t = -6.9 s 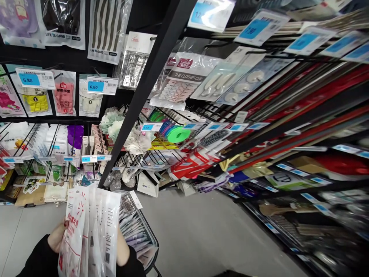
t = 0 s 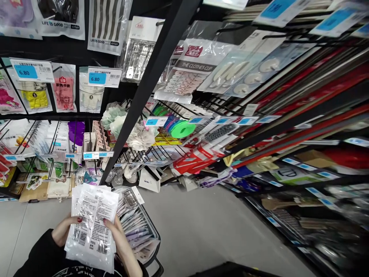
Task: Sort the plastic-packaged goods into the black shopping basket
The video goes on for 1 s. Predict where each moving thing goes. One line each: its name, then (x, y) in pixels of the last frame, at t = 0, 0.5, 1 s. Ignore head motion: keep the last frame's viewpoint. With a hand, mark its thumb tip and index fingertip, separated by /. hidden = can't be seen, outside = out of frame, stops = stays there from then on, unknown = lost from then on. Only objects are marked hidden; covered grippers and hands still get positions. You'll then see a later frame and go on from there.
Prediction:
stack of white plastic packets: (91, 225) (93, 223) (80, 228)
white packet with red lettering: (95, 223) (95, 224) (173, 233)
left hand: (83, 222)/(91, 209) (79, 209)/(87, 205) (74, 213)/(75, 212)
right hand: (104, 220)/(105, 202) (109, 207)/(106, 198) (154, 195)/(134, 191)

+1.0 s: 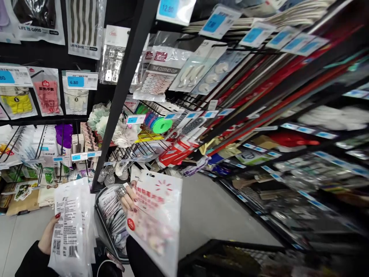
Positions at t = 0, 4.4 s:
right hand: (138, 187)/(120, 185) (128, 213)/(129, 216)

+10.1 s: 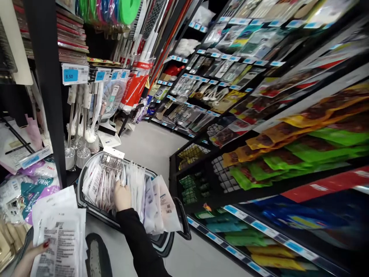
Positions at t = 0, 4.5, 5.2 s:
stack of white plastic packets: (59, 237) (69, 250) (60, 241)
white mothproof tablet packet: hidden (73, 264) (110, 230)
left hand: (54, 236)/(51, 225) (59, 235)/(63, 225) (56, 229)/(54, 224)
right hand: (121, 189)/(118, 183) (120, 191)/(121, 194) (124, 222)/(124, 224)

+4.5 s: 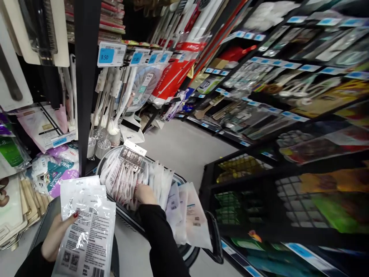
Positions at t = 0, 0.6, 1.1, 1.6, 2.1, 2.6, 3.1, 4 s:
stack of white plastic packets: (85, 227) (77, 217) (76, 221) (77, 222) (78, 222) (81, 224) (83, 228) (89, 228)
white mothproof tablet packet: (88, 240) (126, 222) outside (172, 199) (150, 185) (148, 178) hidden hidden
white mothproof tablet packet: hidden hidden (77, 224) (77, 224) (77, 224) (81, 226) (83, 231) (90, 231)
left hand: (77, 212)/(81, 204) (75, 206)/(73, 202) (70, 211)/(66, 207) unknown
right hand: (140, 188)/(140, 190) (143, 219)/(142, 220) (178, 230)/(146, 212) (190, 212)/(185, 202) (151, 193)/(150, 184) (148, 183)/(145, 179) (145, 182)/(144, 177) (113, 213)/(117, 208)

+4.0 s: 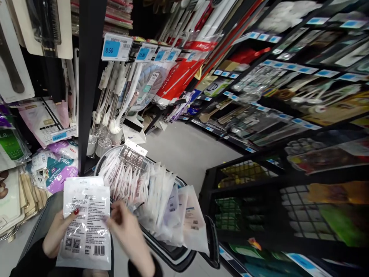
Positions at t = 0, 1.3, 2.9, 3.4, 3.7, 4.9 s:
stack of white plastic packets: (85, 223) (72, 220) (64, 218) (76, 218) (80, 215) (71, 207)
white mothproof tablet packet: (86, 226) (158, 209) hidden hidden hidden hidden
white mothproof tablet packet: hidden (72, 220) (64, 218) (76, 218) (82, 218) (133, 226)
left hand: (80, 209)/(82, 204) (67, 215)/(62, 206) (55, 220)/(62, 210) (67, 212)/(71, 203) (71, 211)/(73, 205) (64, 206)/(62, 198)
right hand: (110, 209)/(114, 205) (164, 199)/(157, 191) unknown

